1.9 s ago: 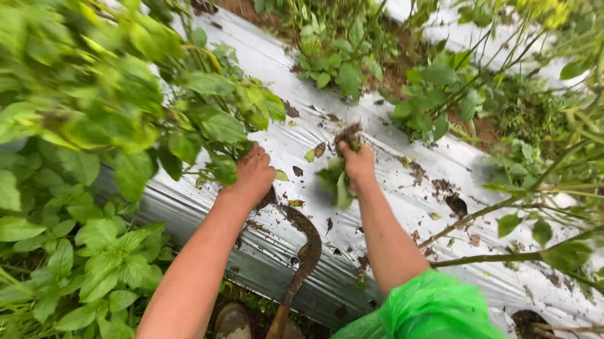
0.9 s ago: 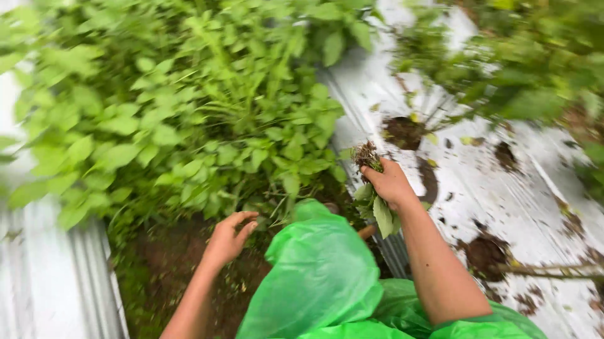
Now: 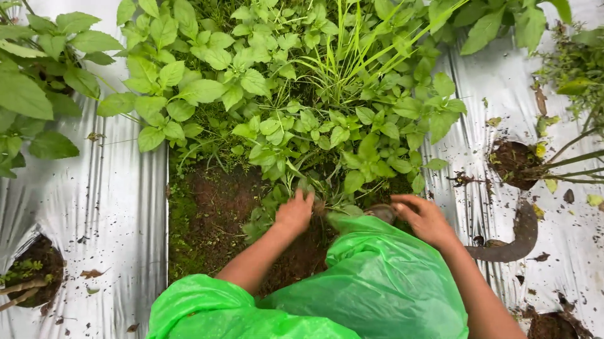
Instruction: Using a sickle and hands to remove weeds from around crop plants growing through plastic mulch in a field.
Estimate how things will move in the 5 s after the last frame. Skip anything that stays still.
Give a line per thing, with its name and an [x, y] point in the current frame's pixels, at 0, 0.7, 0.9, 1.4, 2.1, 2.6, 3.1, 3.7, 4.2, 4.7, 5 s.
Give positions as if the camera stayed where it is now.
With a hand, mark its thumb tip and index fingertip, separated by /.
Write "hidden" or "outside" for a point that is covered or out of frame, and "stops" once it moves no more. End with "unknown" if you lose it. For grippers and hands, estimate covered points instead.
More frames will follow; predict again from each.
curved sickle with wooden handle: [477, 252] [460, 246] [461, 245] [464, 225] [574, 216] [530, 239] [457, 225] [467, 216] [438, 190] [443, 204] [437, 195]
bunch of leafy weeds with muddy roots: [314, 207] [309, 197] [292, 197] [217, 270] [188, 298] hidden hidden hidden hidden hidden hidden
left hand: [306, 217]/[311, 198] [304, 218]/[322, 192] [294, 211]/[313, 200] [222, 298]/[241, 274] [217, 298]/[223, 285] [179, 194]/[187, 173] [371, 215]/[378, 213] [375, 125]/[390, 148] [338, 162]/[349, 147] [364, 112]/[387, 137] [342, 159]/[352, 129]
right hand: [399, 205]/[391, 196] [430, 243]/[432, 244] [428, 233]/[429, 234] [435, 221]/[436, 221] [544, 229]/[554, 239] [499, 252]/[500, 246] [431, 231]/[435, 236] [442, 227]/[442, 237] [419, 205]/[421, 212] [424, 216]/[423, 216] [419, 211]/[418, 217]

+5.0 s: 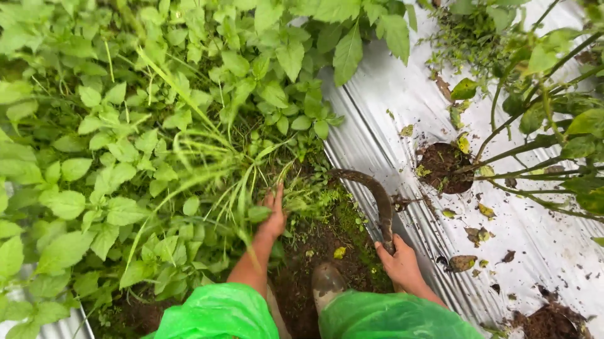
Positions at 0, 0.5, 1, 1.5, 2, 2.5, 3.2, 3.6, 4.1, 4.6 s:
curved sickle with wooden handle: [386, 229] [378, 236] [419, 247] [438, 248] [381, 236] [373, 241] [370, 244] [381, 256] [379, 253] [384, 257]
clump of thin-stemmed small weeds: hidden hidden hidden hidden [272, 190] [272, 190] [280, 194] [278, 196] [283, 214] [273, 204]
left hand: [281, 218]/[279, 183] [284, 220]/[286, 189] [233, 227]/[243, 207] [247, 191]/[247, 179] [303, 220]/[303, 204] [318, 201]/[315, 186] [307, 213]/[317, 208] [298, 212]/[310, 208] [323, 226]/[319, 199] [301, 214]/[305, 205]
right hand: [378, 244]/[381, 247] [369, 254]/[370, 252] [386, 273]/[397, 268] [386, 269]/[398, 263] [371, 255]/[381, 253] [363, 256]/[377, 254] [363, 261]/[371, 266] [373, 273]/[383, 280] [368, 269]/[381, 277] [374, 272]/[383, 278]

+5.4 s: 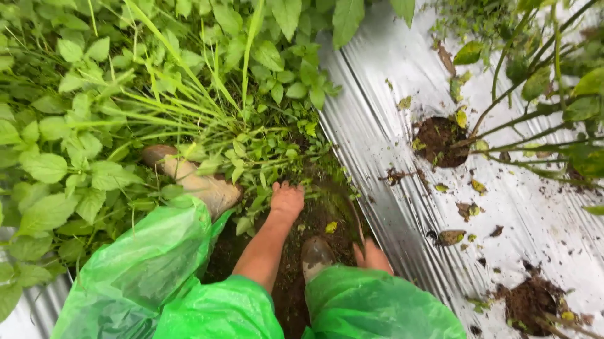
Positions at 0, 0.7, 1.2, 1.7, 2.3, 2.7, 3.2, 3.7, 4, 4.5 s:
curved sickle with wooden handle: [360, 230] [369, 246] [369, 245] [378, 242] [387, 241] [380, 245] [367, 209] [360, 210] [373, 190] [367, 195]
clump of thin-stemmed small weeds: [263, 183] [259, 202] [262, 209] [266, 210] [275, 193] [276, 176] [259, 171] [254, 178] [253, 176] [246, 183]
left hand: [296, 191]/[298, 192] [291, 211]/[292, 211] [273, 222]/[281, 214] [289, 220]/[296, 219] [296, 194]/[328, 189] [300, 183]/[302, 182] [292, 175]/[293, 162] [289, 182]/[288, 179] [288, 183]/[287, 179] [282, 187]/[280, 184]
right hand: [350, 248]/[361, 252] [361, 258]/[368, 262] [360, 257]/[369, 256] [365, 255]/[368, 262] [373, 254]/[376, 261] [362, 252]/[374, 250] [358, 225]/[366, 229] [352, 229]/[360, 237] [348, 203]/[355, 211] [355, 207]/[357, 218]

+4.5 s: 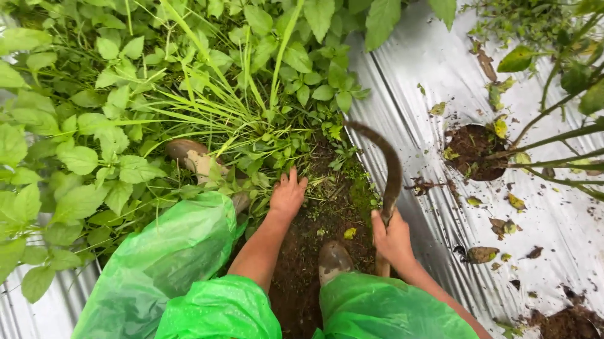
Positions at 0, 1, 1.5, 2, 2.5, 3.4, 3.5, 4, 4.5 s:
curved sickle with wooden handle: [389, 201] [372, 234] [403, 218] [407, 207] [405, 202] [389, 199] [385, 195] [356, 176] [366, 183]
clump of thin-stemmed small weeds: [265, 183] [279, 238] [298, 252] stops
left hand: [300, 187]/[298, 184] [288, 247]/[288, 243] [341, 170]/[337, 153] [331, 163]/[335, 157] [322, 141]/[337, 121] [313, 178]/[316, 173] [313, 156]/[316, 146] [310, 148]/[309, 147] [312, 173]/[310, 169]
right hand: [375, 212]/[376, 223] [364, 246]/[372, 253] [388, 231]/[391, 238] [393, 222]/[399, 229] [390, 218]/[395, 225] [378, 215]/[383, 221] [374, 210]/[379, 218] [348, 194]/[357, 198] [357, 199]/[370, 197]

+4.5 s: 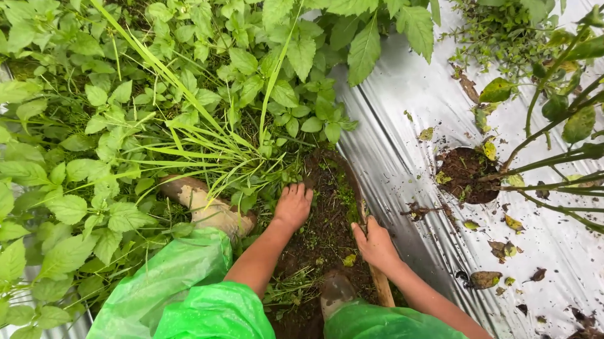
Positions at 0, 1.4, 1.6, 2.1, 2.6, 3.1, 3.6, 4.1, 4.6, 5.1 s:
curved sickle with wooden handle: [361, 209] [351, 191] [353, 207] [357, 216] [370, 227] [374, 236] [375, 234] [372, 234] [354, 197] [344, 221]
left hand: [307, 202]/[305, 196] [292, 184]/[289, 182] [293, 186]/[290, 182] [286, 187]/[283, 186] [270, 241]/[273, 236] [281, 237]/[288, 223] [293, 207]/[305, 171] [286, 195]/[289, 191] [286, 190]/[284, 193] [284, 193]/[283, 195]
right hand: [354, 226]/[367, 222] [342, 213]/[344, 219] [343, 226]/[354, 233] [352, 236]/[361, 242] [361, 244]/[370, 254] [365, 252]/[372, 260] [366, 249]/[374, 258] [364, 252]/[370, 259] [338, 213]/[347, 219] [341, 241]/[350, 235]

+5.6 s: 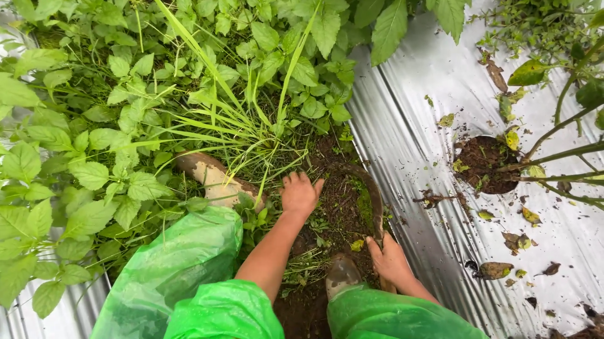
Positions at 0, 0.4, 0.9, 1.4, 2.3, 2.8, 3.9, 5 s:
curved sickle with wooden handle: [378, 226] [374, 224] [370, 229] [356, 207] [361, 219] [352, 210] [372, 227] [369, 243]
left hand: [323, 179]/[302, 175] [295, 202]/[299, 203] [275, 215]/[288, 186] [280, 198]/[275, 194] [278, 211]/[276, 208] [273, 210]/[270, 203] [271, 203]/[270, 203] [293, 232]/[286, 218]
right hand: [369, 240]/[373, 248] [365, 238]/[373, 247] [362, 244]/[371, 252] [343, 224]/[350, 230] [353, 235]/[363, 233] [340, 227]/[345, 228] [364, 242]/[375, 238] [364, 257]/[370, 260]

